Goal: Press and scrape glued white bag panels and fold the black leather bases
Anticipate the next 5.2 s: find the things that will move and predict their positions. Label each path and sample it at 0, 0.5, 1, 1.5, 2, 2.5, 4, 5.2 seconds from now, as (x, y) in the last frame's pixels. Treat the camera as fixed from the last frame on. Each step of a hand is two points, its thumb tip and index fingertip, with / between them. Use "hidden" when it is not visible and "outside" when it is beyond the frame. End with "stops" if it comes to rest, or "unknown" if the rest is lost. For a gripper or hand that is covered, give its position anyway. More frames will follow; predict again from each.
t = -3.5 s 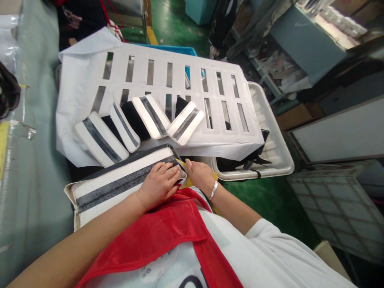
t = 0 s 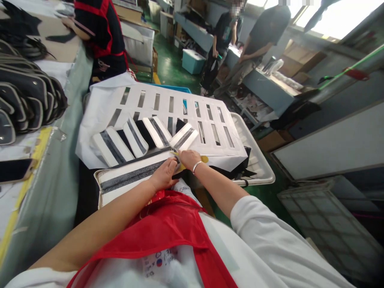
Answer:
yellow plastic scraper: (189, 158) (195, 155) (164, 156) (132, 157) (131, 156) (107, 156) (113, 157) (132, 157)
left hand: (178, 179)/(179, 167) (176, 173)/(178, 166) (150, 169)/(148, 160) (91, 171)/(111, 175) (91, 171)/(108, 169) (87, 173)/(104, 170) (95, 173)/(104, 169) (94, 167)/(107, 164)
right hand: (179, 151)/(182, 155) (198, 138)/(178, 151) unknown

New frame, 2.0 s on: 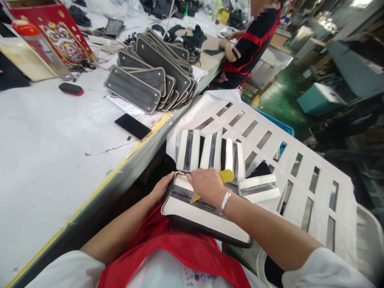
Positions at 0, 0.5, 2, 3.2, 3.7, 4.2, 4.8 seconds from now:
yellow plastic scraper: (209, 183) (189, 165) (192, 168) (206, 181) (205, 181) (208, 190) (208, 223)
left hand: (174, 171)/(181, 174) (171, 170)/(178, 171) (175, 174)/(179, 173) (180, 174)/(186, 173) (181, 174)/(186, 173) (185, 180)/(185, 175) (178, 178)/(182, 174)
right hand: (187, 175)/(195, 178) (173, 163)/(181, 167) (173, 171)/(179, 174) (189, 175)/(196, 178) (187, 173)/(193, 177) (192, 181)/(196, 183) (197, 210)/(197, 210)

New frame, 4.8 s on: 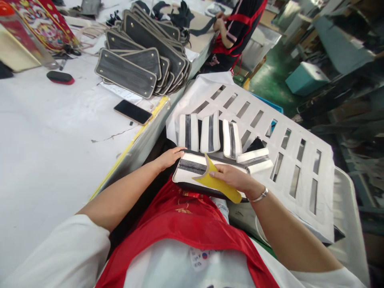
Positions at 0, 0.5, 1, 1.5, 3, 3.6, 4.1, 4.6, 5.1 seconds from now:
black bag with white striped bottom: (211, 173) (214, 175) (215, 175) (214, 175) (216, 178) (214, 174) (217, 172) (220, 172) (221, 172)
yellow plastic scraper: (217, 183) (204, 195) (201, 173) (193, 172) (190, 208) (162, 196) (167, 197) (176, 192) (182, 194)
left hand: (185, 154)/(188, 151) (176, 171)/(173, 161) (176, 174)/(178, 155) (173, 165)/(173, 152) (176, 164)/(180, 157) (169, 158)/(179, 155) (176, 158)/(181, 154) (179, 161)/(180, 156) (190, 166)/(187, 149)
right hand: (207, 174)/(206, 177) (198, 184)/(197, 188) (194, 181)/(195, 175) (193, 179)/(193, 168) (181, 201)/(181, 205) (164, 189)/(161, 189) (171, 186)/(165, 183) (176, 186)/(170, 179) unknown

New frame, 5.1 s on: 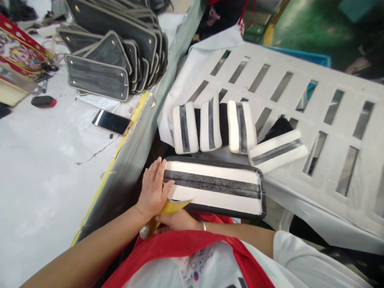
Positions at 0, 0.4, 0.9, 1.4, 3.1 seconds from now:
black bag with white striped bottom: (213, 186) (221, 186) (209, 197) (200, 196) (206, 187)
yellow plastic scraper: (169, 213) (174, 216) (180, 219) (174, 219) (54, 206)
left hand: (172, 181)/(167, 160) (191, 183)/(197, 166) (144, 171)/(151, 161) (160, 179)/(161, 163) (164, 170)/(166, 160)

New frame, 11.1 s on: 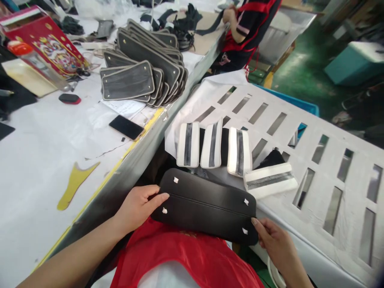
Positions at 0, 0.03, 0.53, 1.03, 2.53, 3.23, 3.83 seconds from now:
black leather base with metal studs: (205, 205) (205, 204) (213, 215) (221, 214) (202, 202) stops
left hand: (167, 191)/(156, 203) (167, 191)/(156, 202) (193, 213)/(181, 226) (219, 217)/(200, 232) (163, 189)/(154, 197) stops

